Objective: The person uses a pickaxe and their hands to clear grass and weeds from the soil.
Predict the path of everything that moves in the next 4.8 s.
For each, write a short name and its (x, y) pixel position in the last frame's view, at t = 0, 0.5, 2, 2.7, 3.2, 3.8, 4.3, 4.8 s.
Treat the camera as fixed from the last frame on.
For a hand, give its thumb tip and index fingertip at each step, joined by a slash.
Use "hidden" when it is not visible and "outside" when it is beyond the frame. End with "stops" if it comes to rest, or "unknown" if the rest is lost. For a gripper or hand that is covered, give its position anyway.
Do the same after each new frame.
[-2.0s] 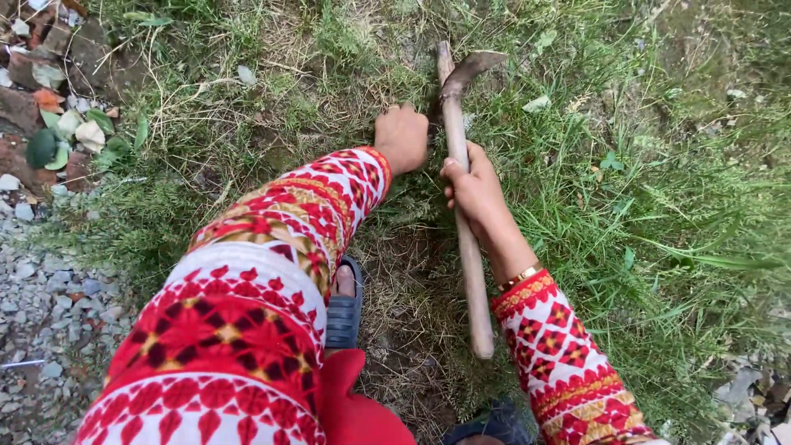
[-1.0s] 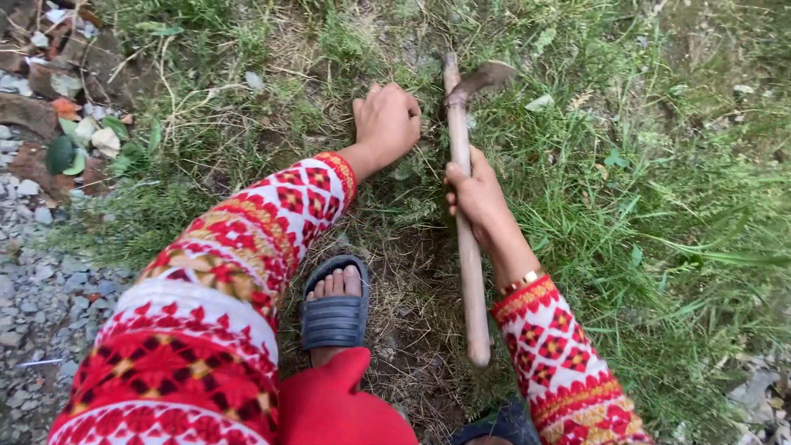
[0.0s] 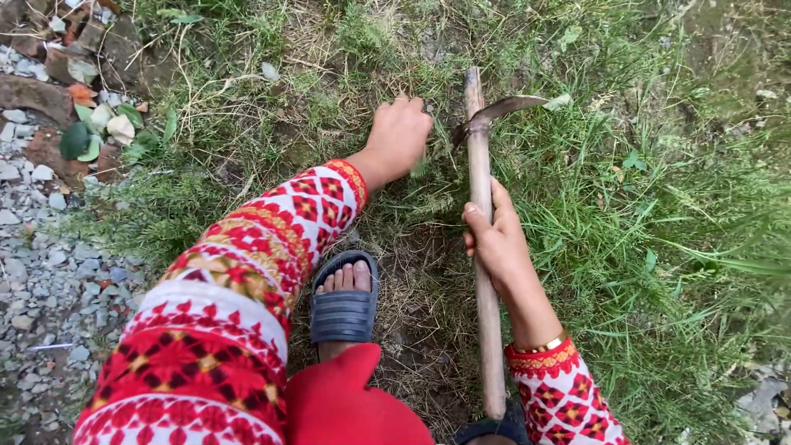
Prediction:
small pickaxe with wooden handle: (482, 210) (480, 212) (486, 209) (461, 196) (463, 191) (460, 193) (460, 200) (474, 213)
small dry brown leaf: hidden hidden hidden hidden hidden hidden (422, 149) (321, 122)
left hand: (416, 142)/(416, 132) (418, 148)/(422, 124) (332, 106)/(339, 96) (412, 203)/(418, 189) (429, 133)/(428, 119) (416, 156)/(424, 147) (422, 150)/(422, 150) (308, 122)/(314, 122)
right hand: (466, 207)/(480, 174) (463, 209)/(479, 176) (473, 205)/(488, 171) (448, 187)/(459, 159) (448, 176)/(459, 149) (447, 183)/(460, 155) (447, 186)/(460, 156) (447, 212)/(461, 177)

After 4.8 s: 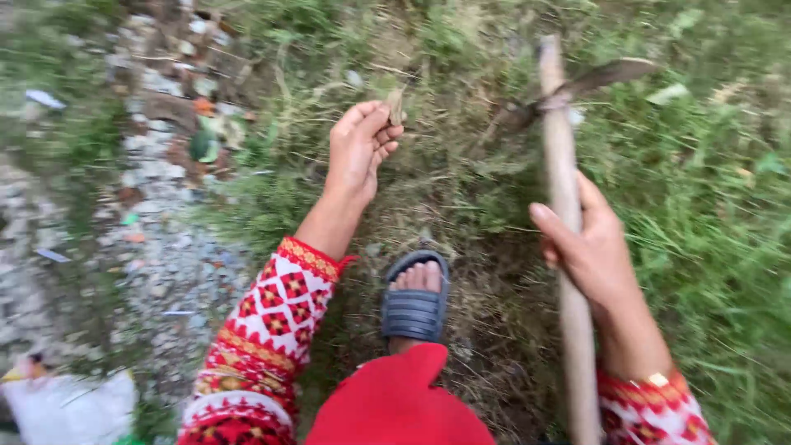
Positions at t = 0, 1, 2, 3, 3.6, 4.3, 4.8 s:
small pickaxe with wooden handle: (565, 210) (698, 253) (653, 369) (751, 376) outside (775, 222) outside
broad green leaf: hidden hidden hidden hidden hidden (362, 202) (635, 375)
left hand: (382, 108)/(387, 108) (423, 116)/(427, 109) (547, 301)/(548, 263) (226, 165)/(194, 149) (238, 150)/(225, 129) (363, 211)/(382, 195) (584, 284)/(609, 246)
right hand: (533, 209)/(551, 167) (683, 238)/(700, 188) (667, 402)/(658, 361) (736, 394)/(734, 354) outside (762, 208)/(780, 179) outside

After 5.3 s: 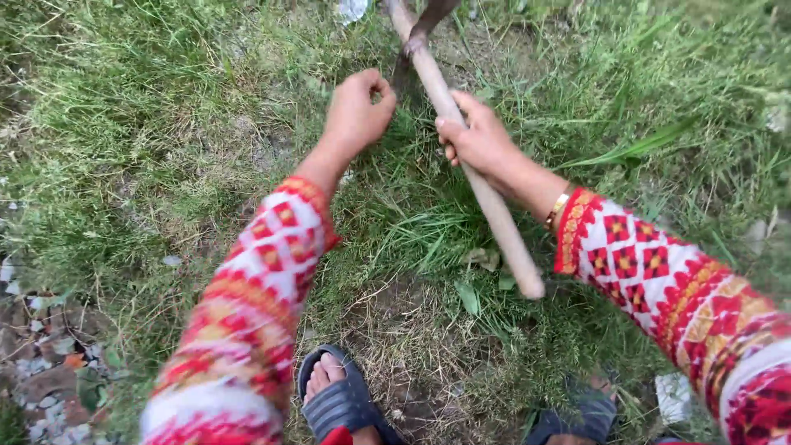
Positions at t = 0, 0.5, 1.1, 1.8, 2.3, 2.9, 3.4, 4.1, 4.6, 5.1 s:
small pickaxe with wooden handle: (452, 124) (443, 139) (434, 147) (378, 192) (371, 216) (550, 198) (549, 216) (480, 274) (468, 277) (467, 276)
broad green leaf: (467, 297) (467, 297) (467, 297) (467, 297) (467, 297) (467, 297) (467, 297) hidden hidden (428, 250)
left hand: (389, 94)/(384, 97) (369, 114)/(373, 105) (378, 136)/(364, 129) (218, 203)/(215, 204) (119, 299)/(112, 297) (370, 295)/(375, 277) (303, 239)/(320, 224) (435, 264)/(430, 263) (418, 270)/(404, 260) (420, 262)/(415, 257)
right hand: (436, 125)/(437, 97) (429, 144)/(431, 114) (421, 151)/(431, 109) (368, 204)/(356, 164) (364, 232)/(353, 191) (533, 199)/(526, 195) (526, 218)/(530, 200) (469, 270)/(476, 252) (452, 276)/(453, 257) (452, 273)/(462, 245)

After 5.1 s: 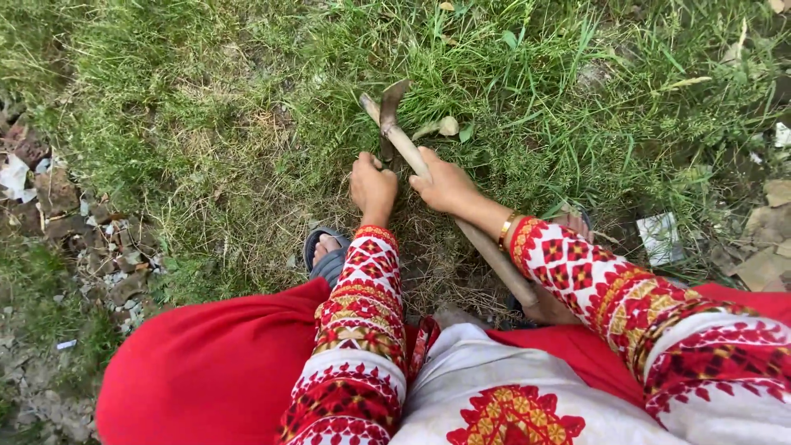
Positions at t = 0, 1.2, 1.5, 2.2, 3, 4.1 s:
small pickaxe with wooden handle: (430, 180) (436, 193) (437, 194) (462, 141) (426, 164) (444, 192)
broad green leaf: (377, 162) (381, 172) (381, 170) (382, 170) (380, 168) (352, 91)
left hand: (382, 173)/(377, 169) (388, 178)/(383, 173) (391, 175)/(386, 174) (391, 174)/(385, 171) (390, 172)/(378, 167) (350, 86)/(348, 95)
right hand: (412, 181)/(421, 147) (419, 196)/(427, 178) (418, 195)/(427, 177) (453, 156)/(450, 128) (406, 170)/(400, 142) (421, 185)/(419, 172)

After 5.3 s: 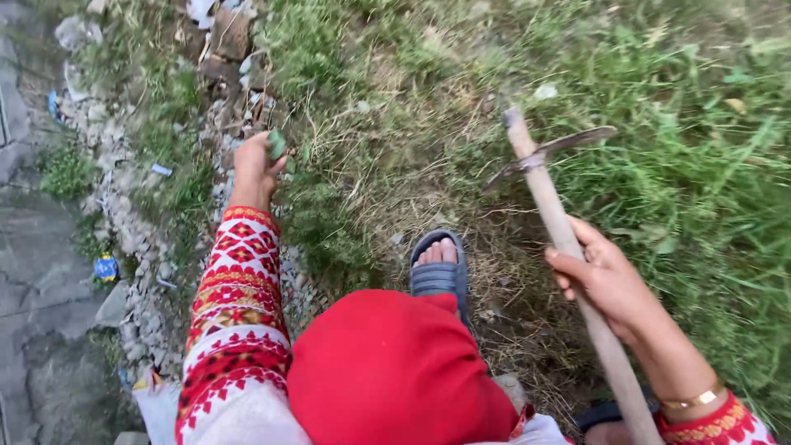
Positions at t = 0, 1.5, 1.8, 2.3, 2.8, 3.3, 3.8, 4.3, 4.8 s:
small pickaxe with wooden handle: (571, 253) (650, 220) (629, 215) (640, 223) (638, 227) (644, 218) (636, 223) (652, 215) (655, 208)
broad green leaf: (276, 145) (334, 151) stops
pale withered leaves: (611, 180) (611, 180) (611, 180) (613, 169) (614, 159) (607, 167) (602, 164) (634, 119) (665, 39)
left hand: (268, 137)/(272, 126) (574, 150)/(587, 141) (595, 177)/(597, 157) (598, 165)/(595, 162) (596, 160)/(597, 151) (591, 173)/(587, 158) (587, 173)/(583, 159) (625, 118)/(607, 124) (647, 24)/(655, 35)
right hand: (544, 257)/(539, 219) (626, 199)/(658, 179) (611, 196)/(648, 176) (618, 201)/(656, 180) (620, 203)/(653, 183) (625, 197)/(668, 172) (615, 205)/(660, 178) (631, 194)/(666, 173) (632, 180)/(667, 147)

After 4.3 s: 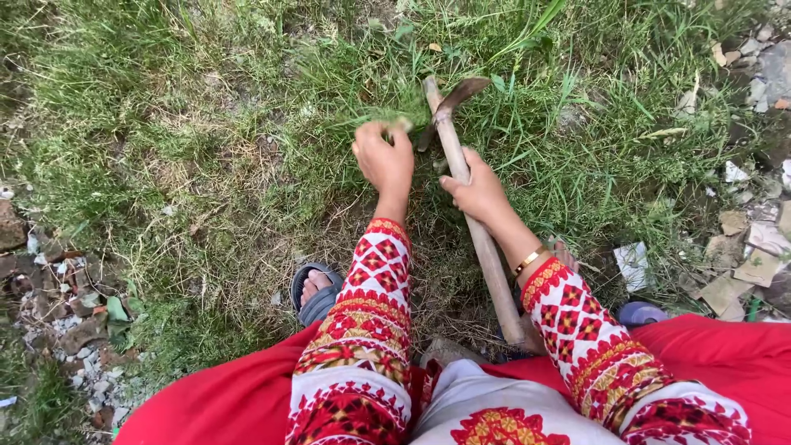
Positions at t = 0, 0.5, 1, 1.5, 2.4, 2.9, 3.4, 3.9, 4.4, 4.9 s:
small pickaxe with wooden handle: (465, 188) (443, 199) (403, 263) (398, 236) (496, 208) (486, 212) stops
pale withered leaves: (400, 126) (354, 78) (113, 311) hidden hidden hidden hidden hidden hidden hidden
left hand: (399, 125)/(391, 134) (344, 64)/(356, 69) (109, 300)/(110, 300) (85, 273)/(92, 271) (447, 199)/(445, 181) (448, 181)/(436, 173) (442, 181)/(438, 178) (441, 181)/(434, 175) stops
right hand: (440, 181)/(455, 150) (410, 190)/(421, 148) (365, 268)/(362, 222) (371, 229)/(366, 194) (476, 194)/(489, 172) (466, 197)/(479, 173) (465, 199)/(479, 170) (463, 201)/(478, 161) (463, 191)/(482, 161) (467, 193)/(483, 161)

